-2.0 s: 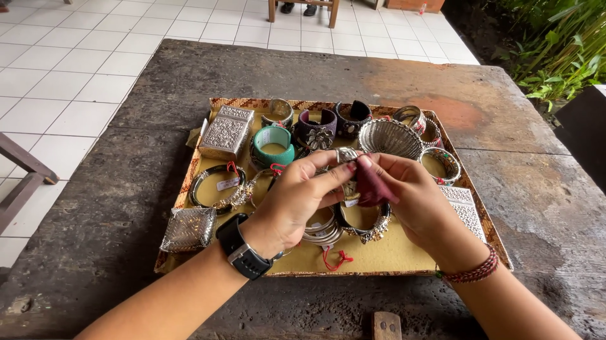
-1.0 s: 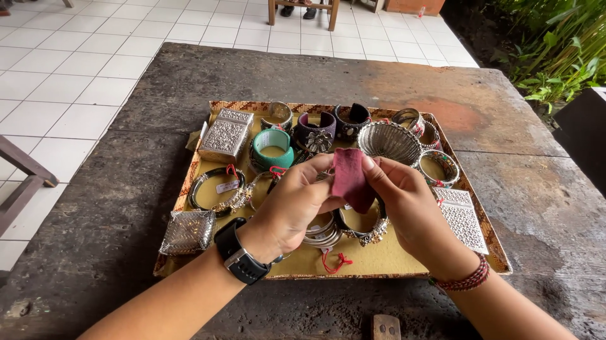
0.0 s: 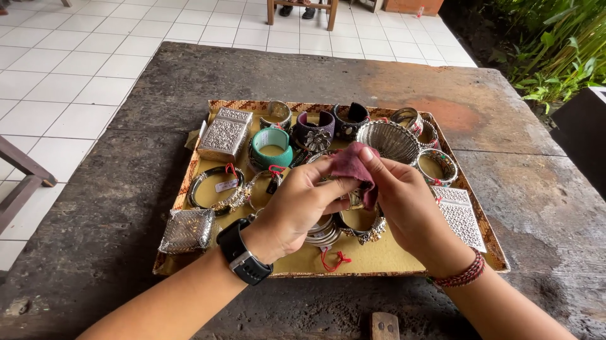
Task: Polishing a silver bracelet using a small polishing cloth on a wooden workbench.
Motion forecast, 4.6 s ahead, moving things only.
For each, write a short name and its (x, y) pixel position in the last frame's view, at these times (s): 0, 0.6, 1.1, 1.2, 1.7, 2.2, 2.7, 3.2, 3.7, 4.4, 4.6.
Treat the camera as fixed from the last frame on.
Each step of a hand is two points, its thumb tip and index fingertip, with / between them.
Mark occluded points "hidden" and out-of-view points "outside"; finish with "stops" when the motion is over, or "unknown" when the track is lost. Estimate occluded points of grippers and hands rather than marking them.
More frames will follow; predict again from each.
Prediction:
silver cuff bracelet: (348, 192) (346, 169) (342, 164) (345, 167) (346, 167) (340, 151) (339, 151) (336, 153) stops
maroon polishing cloth: (356, 169) (362, 171) (362, 167) (365, 169) (364, 163) (355, 169) (353, 174) (347, 178) (357, 168) (358, 173) (350, 173)
left hand: (364, 176)/(367, 163) (362, 171)/(364, 162) (353, 155)/(358, 149) (357, 164)/(361, 157) (359, 164)/(364, 156) (345, 151)/(351, 150) (340, 146)/(347, 147) (332, 142)/(336, 143) (344, 149)/(349, 149) (335, 145)/(340, 145) (329, 143)/(333, 143)
right hand: (362, 153)/(353, 179) (360, 154)/(349, 177) (352, 152)/(337, 160) (358, 153)/(345, 171) (357, 151)/(344, 162) (353, 169)/(356, 178) (343, 174)/(344, 172) (332, 188)/(335, 178) (353, 165)/(350, 177) (351, 173)/(345, 173) (339, 184)/(337, 174)

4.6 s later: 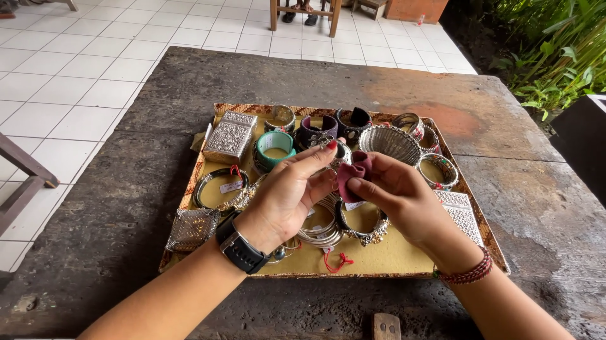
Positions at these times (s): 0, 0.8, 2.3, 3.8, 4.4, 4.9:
silver cuff bracelet: (340, 158) (348, 163) (358, 177) (350, 163) (346, 167) (346, 162)
maroon polishing cloth: (353, 176) (369, 171) (377, 155) (370, 172) (374, 156) (378, 157)
left hand: (333, 146)/(337, 146) (357, 160)/(363, 155) (370, 189)/(379, 173) (363, 184)/(366, 175) (358, 177)/(366, 154) (356, 188)/(363, 179)
right hand: (343, 186)/(340, 176) (365, 164)/(357, 178) (364, 146)/(361, 175) (345, 181)/(352, 181) (360, 153)/(356, 170) (363, 153)/(358, 168)

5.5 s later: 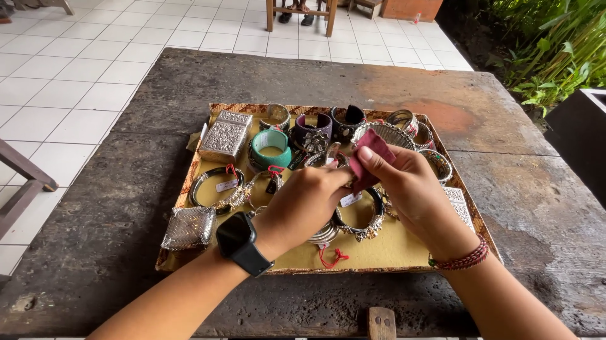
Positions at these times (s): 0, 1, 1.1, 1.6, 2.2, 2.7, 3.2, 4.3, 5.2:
silver cuff bracelet: (339, 161) (338, 151) (338, 153) (338, 150) (345, 157) (356, 167) (348, 164) (356, 163) (354, 163)
maroon polishing cloth: (369, 158) (338, 148) (342, 144) (396, 137) (366, 148) (369, 164) stops
left hand: (347, 185)/(355, 185) (343, 183)/(351, 171) (341, 186)/(350, 171) (347, 163)/(339, 141) (363, 177)/(359, 170) (355, 194)/(365, 183) (355, 188)/(367, 179) (352, 183)/(368, 179) (375, 184)/(371, 180)
right hand: (351, 150)/(348, 170) (352, 153)/(349, 155) (357, 151)/(351, 154) (414, 125)/(409, 126) (369, 148)/(364, 139) (371, 143)/(359, 158) (357, 160)/(352, 168) (383, 145)/(360, 155) (366, 167)/(370, 171)

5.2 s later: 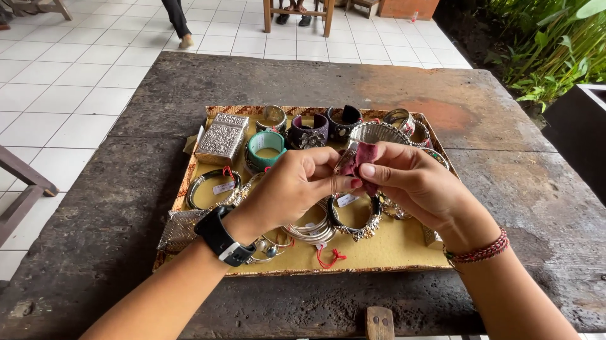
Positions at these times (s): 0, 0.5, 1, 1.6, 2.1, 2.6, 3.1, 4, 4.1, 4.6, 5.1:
silver cuff bracelet: (346, 164) (346, 170) (339, 158) (326, 151) (338, 158) (338, 154) (338, 161) (333, 149) (333, 149) (331, 149) (324, 153)
maroon polishing cloth: (364, 162) (363, 159) (363, 144) (351, 165) (358, 165) (358, 165) (361, 164) (346, 169) (344, 171) (343, 170) (330, 176)
left hand: (367, 185)/(363, 181) (358, 193)/(350, 188) (355, 155)/(358, 155) (342, 143)/(341, 134) (359, 158)/(359, 151) (353, 153)/(355, 150) (348, 151)/(351, 150) (341, 149)/(345, 153) (342, 148)/(347, 151) (341, 147)/(344, 155) (322, 133)/(333, 139)
right hand: (359, 168)/(363, 172) (356, 144)/(353, 166) (359, 156)/(362, 163) (340, 174)/(335, 174) (351, 154)/(341, 164) (350, 162)/(347, 170) (349, 159)/(345, 171) (320, 181)/(328, 178) (326, 182)/(335, 183) (320, 182)/(331, 181) (324, 187)/(339, 182)

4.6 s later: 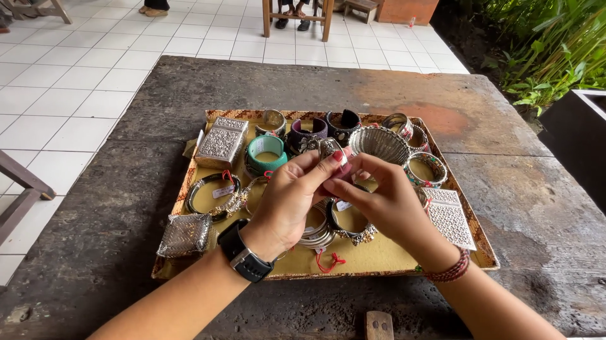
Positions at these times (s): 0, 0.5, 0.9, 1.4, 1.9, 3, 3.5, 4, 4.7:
silver cuff bracelet: (330, 153) (324, 157) (332, 161) (340, 159) (326, 150) (326, 150) (332, 151) (331, 154) (335, 167)
maroon polishing cloth: (342, 174) (329, 180) (343, 163) (358, 149) (345, 159) (344, 163) (348, 168) (364, 166) (351, 157)
left hand: (340, 152)/(344, 159) (321, 138)/(333, 143) (331, 141)/(339, 148) (336, 146)/(343, 149) (325, 145)/(331, 145) (327, 143)/(324, 144) (323, 140)/(325, 141) (339, 160)/(339, 146) (338, 185)/(334, 166)
right hand: (320, 186)/(330, 185) (323, 191)/(338, 186) (329, 157)/(337, 183) (342, 153)/(351, 175) (323, 175)/(338, 178) (330, 173)/(343, 171) (350, 147)/(339, 153) (382, 137)/(366, 145) (359, 159)/(347, 151)

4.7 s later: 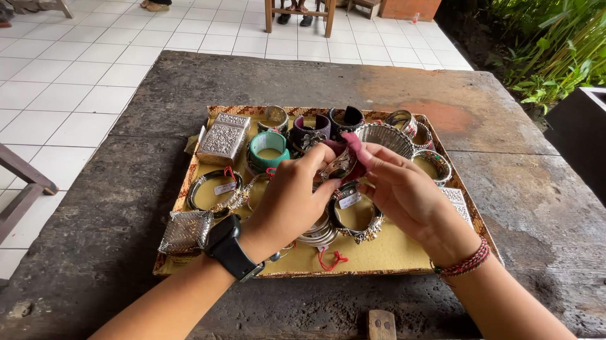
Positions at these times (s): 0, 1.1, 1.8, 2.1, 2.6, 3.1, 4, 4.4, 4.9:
silver cuff bracelet: (337, 164) (338, 173) (350, 169) (341, 172) (344, 169) (354, 172) (359, 182) (351, 172) (352, 170)
maroon polishing cloth: (353, 154) (357, 158) (368, 161) (360, 157) (362, 165) (370, 175) (372, 178) (365, 160) (369, 165)
left hand: (340, 182)/(336, 163) (349, 187)/(350, 177) (348, 190)/(353, 180) (352, 190)/(354, 178) (342, 187)/(353, 174) (347, 190)/(360, 177) (338, 195)/(355, 200) (339, 189)/(353, 176) (348, 190)/(360, 178)
right hand: (361, 156)/(349, 148) (352, 156)/(351, 163) (370, 146)/(356, 152) (353, 157)/(354, 165) (361, 152)/(355, 159) (373, 142)/(363, 165) (367, 142)/(367, 174) (359, 150)/(353, 160) (368, 143)/(356, 157)

